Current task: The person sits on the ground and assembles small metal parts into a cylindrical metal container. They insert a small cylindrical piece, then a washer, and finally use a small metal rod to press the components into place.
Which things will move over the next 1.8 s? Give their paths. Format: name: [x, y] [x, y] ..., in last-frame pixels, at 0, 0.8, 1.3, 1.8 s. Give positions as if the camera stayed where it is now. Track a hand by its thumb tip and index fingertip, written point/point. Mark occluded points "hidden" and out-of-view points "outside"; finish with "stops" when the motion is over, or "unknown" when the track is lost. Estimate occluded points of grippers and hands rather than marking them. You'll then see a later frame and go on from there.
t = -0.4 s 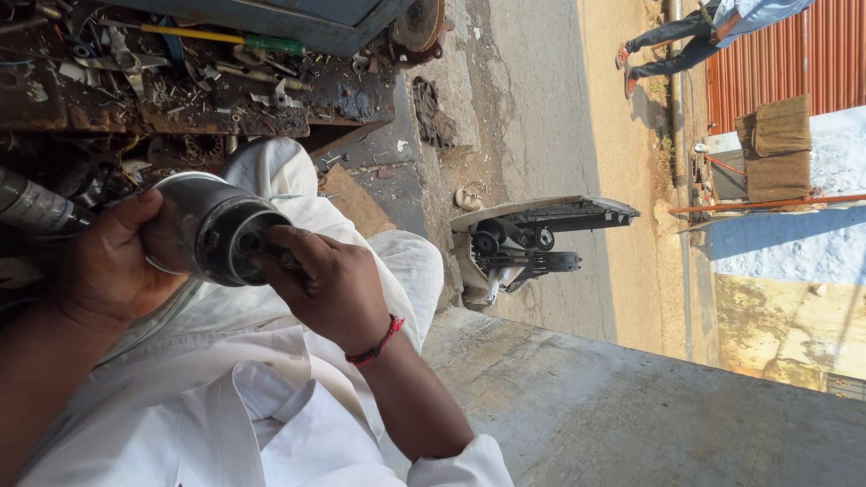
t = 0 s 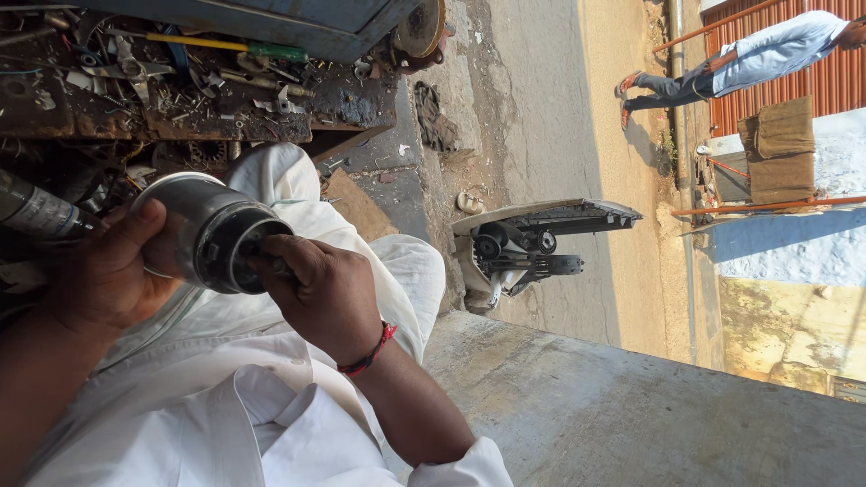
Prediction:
steel mixer jar with black base: [210, 234] [204, 232] [232, 223] [271, 247]
small cylindrical metal piece: hidden [287, 258] [333, 255] [348, 246]
left hand: [151, 208]/[196, 207] [166, 245]/[186, 240] [220, 287]/[220, 246] [279, 331]/[277, 329]
right hand: [257, 269]/[264, 250] [270, 273]/[273, 253] [306, 257]/[293, 249] [340, 250]/[320, 240]

